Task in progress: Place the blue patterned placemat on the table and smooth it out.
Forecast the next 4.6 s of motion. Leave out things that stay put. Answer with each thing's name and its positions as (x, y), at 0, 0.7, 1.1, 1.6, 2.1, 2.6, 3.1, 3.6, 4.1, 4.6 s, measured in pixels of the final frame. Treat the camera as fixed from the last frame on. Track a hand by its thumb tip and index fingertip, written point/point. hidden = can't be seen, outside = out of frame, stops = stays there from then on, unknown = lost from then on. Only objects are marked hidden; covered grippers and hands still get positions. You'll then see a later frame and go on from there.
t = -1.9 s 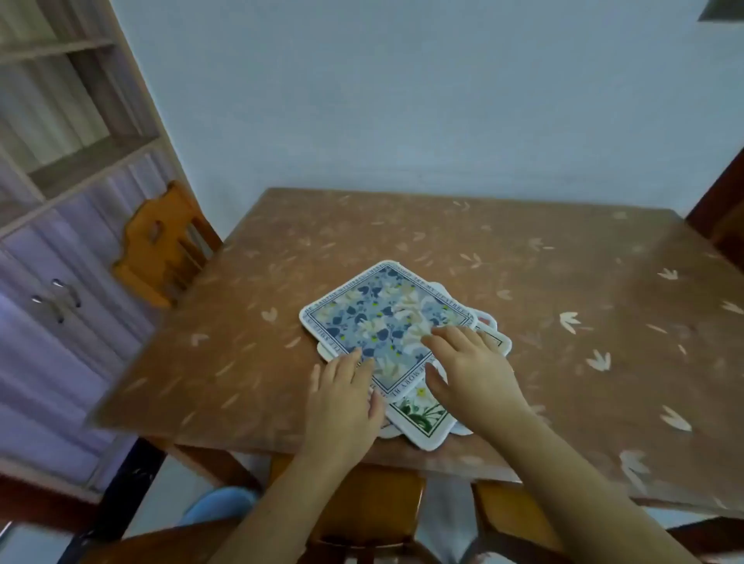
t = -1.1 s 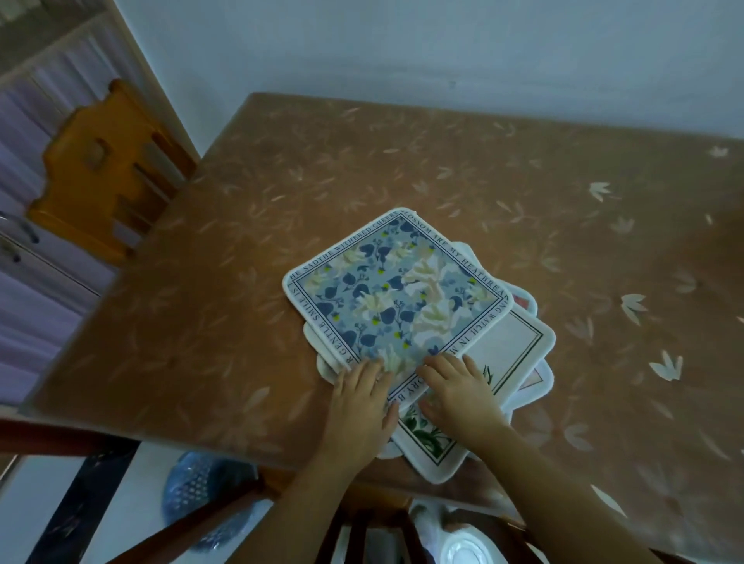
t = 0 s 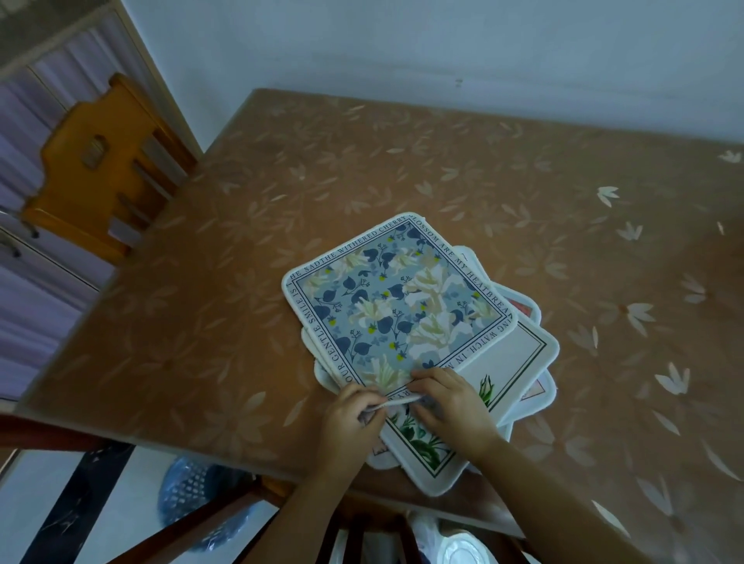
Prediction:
blue floral placemat: (399, 305) (397, 333) (482, 378) (672, 474) outside outside outside outside outside outside
left hand: (384, 409)/(385, 405) (350, 427)/(356, 425) (431, 474)/(437, 473) outside outside outside outside outside outside outside
right hand: (412, 407)/(411, 390) (432, 414)/(430, 406) (525, 470)/(522, 465) outside outside outside outside outside outside outside

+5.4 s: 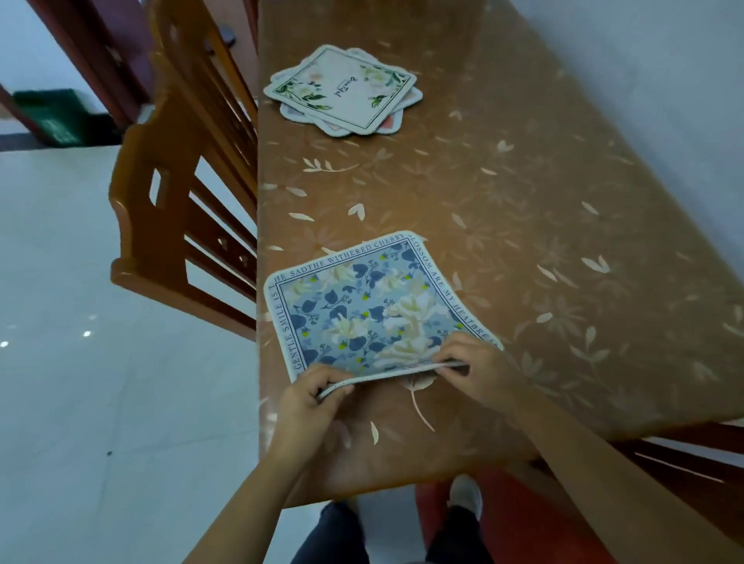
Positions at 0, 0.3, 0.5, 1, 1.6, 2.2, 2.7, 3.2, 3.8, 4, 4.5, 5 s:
blue floral placemat: (366, 312) (420, 306) (480, 299) (590, 303) (581, 315) (581, 316) (580, 319) (582, 319) (584, 319) (584, 320) (584, 321) (574, 318)
left hand: (347, 385)/(355, 385) (413, 382)/(421, 380) (474, 373)/(479, 370) (573, 376)/(579, 369) (545, 400)/(554, 396) (552, 412)/(556, 407) (545, 413)/(548, 409) (548, 414)/(551, 408) (550, 411)/(553, 409) (552, 411)/(553, 409) (552, 407)/(559, 406) (558, 391)/(543, 349)
right hand: (438, 368)/(435, 363) (494, 348)/(494, 348) (554, 345)/(555, 343) (656, 365)/(658, 362) (635, 391)/(639, 386) (645, 389)/(644, 385) (647, 392)/(647, 390) (649, 394)/(647, 387) (661, 394)/(666, 390) (662, 394)/(665, 389) (659, 386)/(667, 385) (651, 368)/(641, 339)

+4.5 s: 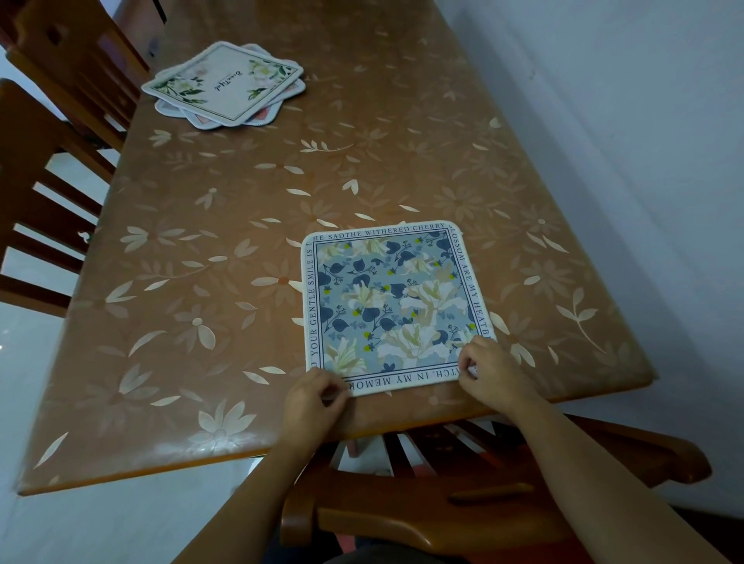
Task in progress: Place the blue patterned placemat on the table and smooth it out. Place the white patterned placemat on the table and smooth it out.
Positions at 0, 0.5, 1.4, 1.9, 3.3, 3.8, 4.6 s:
left hand: (345, 393)/(344, 392) (360, 377)/(351, 334) (370, 273)/(359, 244) (362, 259)/(350, 232) (283, 396)/(279, 349) outside outside
right hand: (463, 371)/(464, 370) (458, 354)/(456, 323) (381, 265)/(384, 235) (419, 260)/(422, 235) (320, 354)/(329, 323) (28, 388)/(37, 339) outside

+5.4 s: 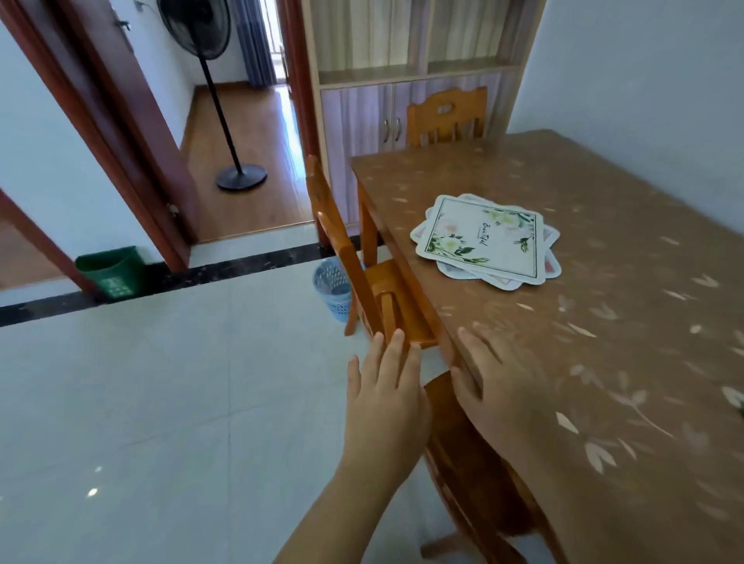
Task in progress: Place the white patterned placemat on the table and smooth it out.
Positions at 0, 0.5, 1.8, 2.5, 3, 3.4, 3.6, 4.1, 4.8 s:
white floral "Beautiful" placemat: (482, 237) (482, 237) (482, 237) (483, 234) (484, 232) (536, 274) (571, 311) (595, 367) (589, 373)
left hand: (420, 390)/(414, 347) (383, 289)/(385, 257) (455, 264)/(464, 253) (452, 262)/(459, 254) (453, 248)/(459, 247) (490, 286)/(499, 287) (514, 314)/(523, 317) (514, 358)/(525, 359) (498, 359)/(513, 353)
right hand: (453, 372)/(464, 335) (413, 279)/(431, 253) (466, 274)/(481, 258) (474, 269)/(481, 257) (484, 261)/(482, 254) (524, 305)/(521, 300) (548, 339)/(547, 338) (543, 396)/(546, 391) (542, 429)/(555, 414)

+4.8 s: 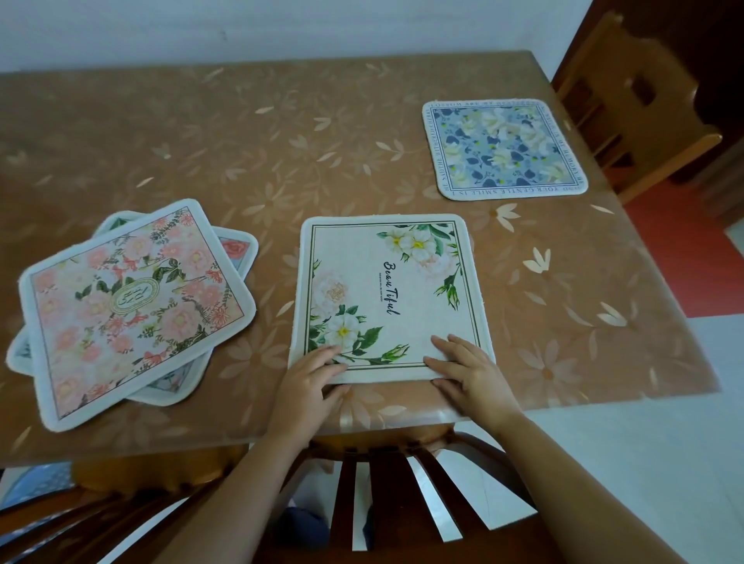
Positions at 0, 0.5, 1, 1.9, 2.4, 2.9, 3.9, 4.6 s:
white floral "Beautiful" placemat: (389, 295) (390, 294) (382, 298) (398, 297) (406, 295) (418, 300) (358, 302) (370, 301)
left hand: (345, 387)/(346, 365) (332, 384)/(340, 366) (336, 391)/(343, 381) (363, 395)/(372, 374) (378, 377)/(381, 373) (384, 366)/(390, 363) (333, 385)/(333, 380) (340, 394)/(343, 371)
right hand: (436, 382)/(427, 361) (437, 377)/(431, 361) (440, 376)/(430, 359) (431, 377)/(422, 372) (399, 395)/(396, 379) (451, 393)/(442, 389) (447, 371)/(442, 370) (434, 390)/(431, 363)

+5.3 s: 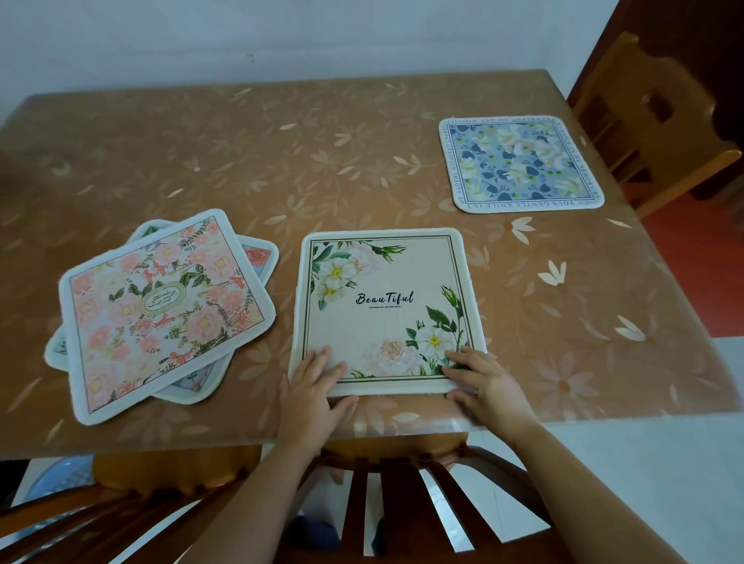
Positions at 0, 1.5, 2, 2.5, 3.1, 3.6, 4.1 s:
left hand: (355, 393)/(345, 360) (336, 390)/(343, 366) (334, 383)/(336, 362) (366, 374)/(347, 335) (373, 289)/(364, 261) (352, 267)/(342, 240) (354, 336)/(343, 301)
right hand: (451, 397)/(446, 370) (450, 390)/(450, 388) (450, 390)/(447, 382) (401, 381)/(406, 338) (386, 284)/(394, 253) (406, 258)/(415, 231) (420, 332)/(430, 296)

